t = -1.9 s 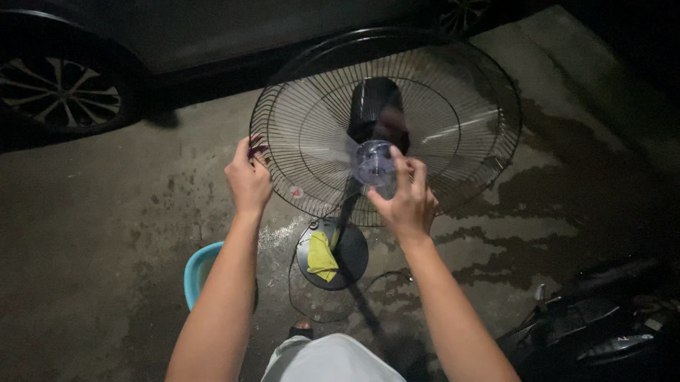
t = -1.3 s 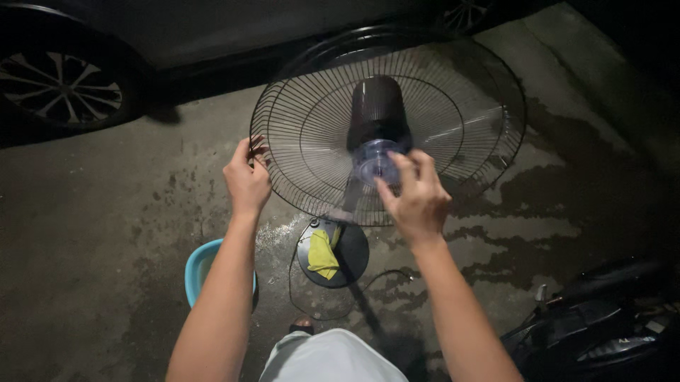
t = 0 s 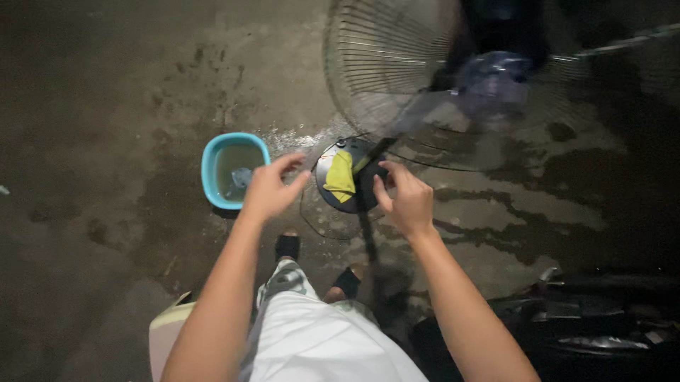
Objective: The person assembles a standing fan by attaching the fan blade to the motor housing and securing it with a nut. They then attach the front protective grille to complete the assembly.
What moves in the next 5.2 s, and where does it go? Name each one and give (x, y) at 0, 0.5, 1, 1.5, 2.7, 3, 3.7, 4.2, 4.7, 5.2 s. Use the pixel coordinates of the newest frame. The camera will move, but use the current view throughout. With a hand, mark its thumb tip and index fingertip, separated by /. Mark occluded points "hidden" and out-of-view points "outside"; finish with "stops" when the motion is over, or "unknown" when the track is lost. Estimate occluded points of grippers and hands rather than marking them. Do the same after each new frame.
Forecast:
clear plastic fan blade: (493, 87) (493, 87) (493, 87) (493, 87) (493, 87) (493, 87) (493, 87) (484, 127) (477, 122) (476, 121)
black blade nut: (341, 143) (341, 143) (341, 143) (341, 143) (378, 182) (411, 170) (449, 198) (463, 148) (460, 143) (462, 140)
left hand: (308, 175)/(302, 154) (275, 168)/(273, 145) (290, 171)/(290, 148) (296, 171)/(298, 153) (371, 178)/(375, 177) (402, 174)/(408, 169) (434, 201)/(435, 187) (423, 140)/(414, 111) (428, 123)/(432, 113) (435, 125)/(437, 112)
right hand: (376, 177)/(383, 163) (327, 170)/(333, 165) (343, 177)/(348, 173) (357, 165)/(361, 158) (389, 173)/(380, 181) (410, 190)/(421, 170) (441, 213)/(460, 197) (451, 155)/(474, 152) (448, 150)/(470, 148) (453, 149)/(471, 140)

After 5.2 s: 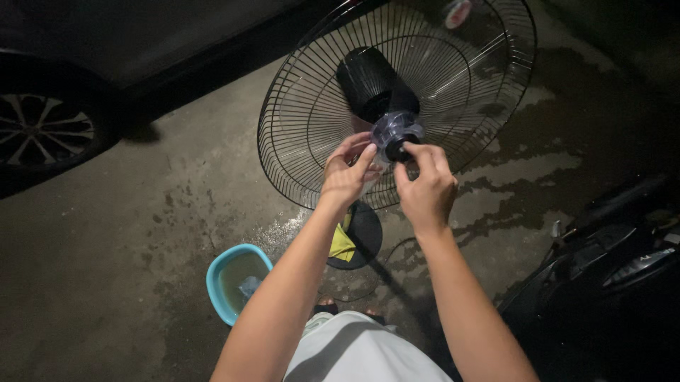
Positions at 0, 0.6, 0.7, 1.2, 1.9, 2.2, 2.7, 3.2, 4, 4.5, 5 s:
right hand: (399, 161)/(409, 146) (398, 161)/(422, 156) (396, 158)/(414, 152) (390, 166)/(414, 162) (386, 167)/(417, 151) (391, 167)/(413, 158) (387, 166)/(419, 158) (390, 166)/(410, 148) (389, 150)/(403, 167) (384, 155)/(408, 154) (383, 155)/(410, 156)

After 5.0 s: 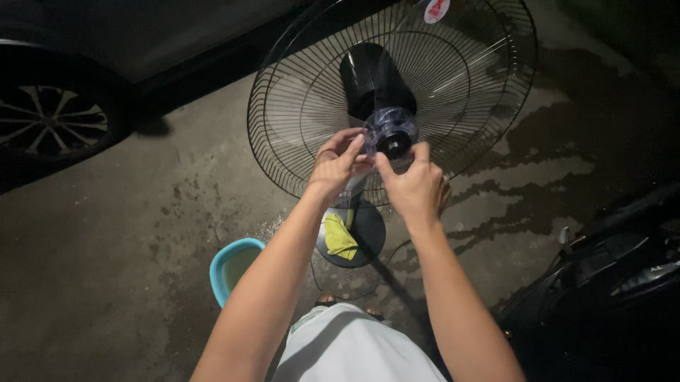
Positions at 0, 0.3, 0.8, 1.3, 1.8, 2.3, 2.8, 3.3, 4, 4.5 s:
clear plastic fan blade: (390, 129) (388, 129) (389, 129) (389, 128) (386, 130) (386, 127) (389, 128) (392, 133) (388, 144) (399, 148)
black blade nut: (394, 144) (394, 144) (392, 144) (394, 142) (389, 145) (390, 142) (393, 145) (398, 149) (438, 184) hidden
left hand: (361, 140)/(363, 131) (361, 141)/(363, 131) (359, 140)/(361, 131) (359, 139)/(362, 130) (356, 139)/(359, 130) (357, 138)/(359, 130) (369, 151)/(363, 134) (364, 147)/(370, 141) (359, 162)/(365, 153) (371, 177)/(370, 146)
right hand: (380, 152)/(408, 154) (385, 147)/(402, 165) (380, 156)/(407, 153) (384, 145)/(399, 157) (376, 156)/(408, 139) (381, 151)/(404, 141) (386, 161)/(390, 143) (385, 162)/(410, 148) (441, 165)/(445, 159) (378, 170)/(431, 136)

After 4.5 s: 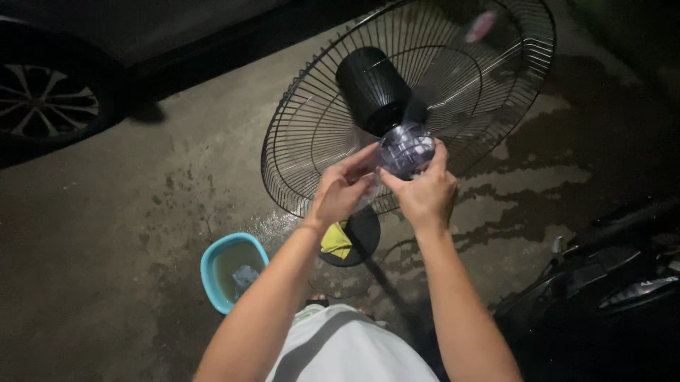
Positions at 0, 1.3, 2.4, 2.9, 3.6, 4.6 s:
clear plastic fan blade: (406, 151) (430, 192) (492, 204) (474, 205) (460, 204) (445, 192)
black blade nut: hidden (437, 215) (485, 230) (479, 230) (469, 230) (454, 217)
black standing fan with rear grille: (389, 107) (389, 107) (402, 113) (401, 111) (397, 112) (394, 113)
left hand: (376, 179)/(377, 146) (393, 138)/(401, 142) (406, 148)/(407, 157) (400, 133)/(410, 145) stops
right hand: (383, 171)/(439, 139) (403, 206)/(461, 176) (470, 235)/(494, 185) (449, 232)/(475, 188) (438, 238)/(468, 184) (411, 218)/(466, 166)

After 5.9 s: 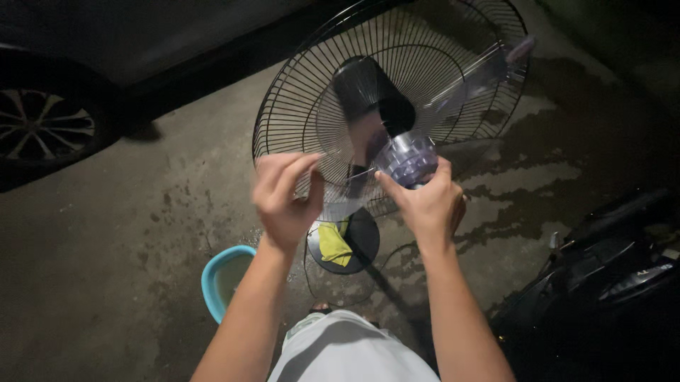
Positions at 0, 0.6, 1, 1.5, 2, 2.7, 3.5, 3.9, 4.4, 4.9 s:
clear plastic fan blade: (407, 159) (395, 152) (387, 139) (389, 130) (385, 138) (390, 129) (420, 139) (414, 142) (399, 138) (397, 141)
black blade nut: hidden hidden hidden hidden hidden hidden (433, 158) (427, 166) (419, 176) (411, 185)
black standing fan with rear grille: (382, 110) (380, 106) (374, 98) (376, 101) (378, 103) (376, 101) (391, 116) (391, 116) (382, 103) (383, 109)
left hand: (313, 166)/(312, 151) (273, 103)/(267, 99) (268, 88)/(271, 100) (271, 94)/(278, 104) (270, 95)/(273, 99) (273, 107)/(282, 112) (344, 182)/(333, 151) (320, 172)/(324, 137) (280, 168)/(302, 125) (287, 151)/(298, 124)
right hand: (378, 177)/(429, 160) (370, 171)/(420, 153) (362, 158)/(413, 142) (360, 143)/(410, 146) (363, 158)/(411, 134) (371, 132)/(390, 137) (407, 159)/(436, 133) (400, 169)/(434, 114) (396, 163)/(408, 105) (407, 142)/(414, 176)

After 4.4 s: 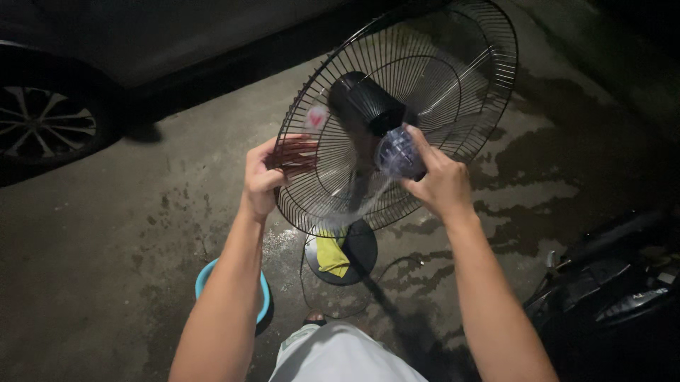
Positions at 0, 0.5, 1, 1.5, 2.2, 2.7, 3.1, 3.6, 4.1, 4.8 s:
black blade nut: (419, 191) (411, 200) (409, 204) (406, 208) hidden hidden hidden hidden hidden hidden
left hand: (281, 180)/(305, 138) (288, 163)/(300, 136) (279, 168)/(261, 140) (383, 200)/(371, 154) (398, 174)/(395, 156) (395, 173)/(386, 150) (392, 174)/(381, 146) (393, 176)/(387, 153) (399, 171)/(390, 152) (394, 182)/(390, 160)
right hand: (396, 178)/(410, 123) (408, 158)/(414, 191) (378, 173)/(423, 162) (390, 182)/(432, 156) (402, 180)/(429, 146) (399, 174)/(429, 138) (401, 177)/(428, 139) stops

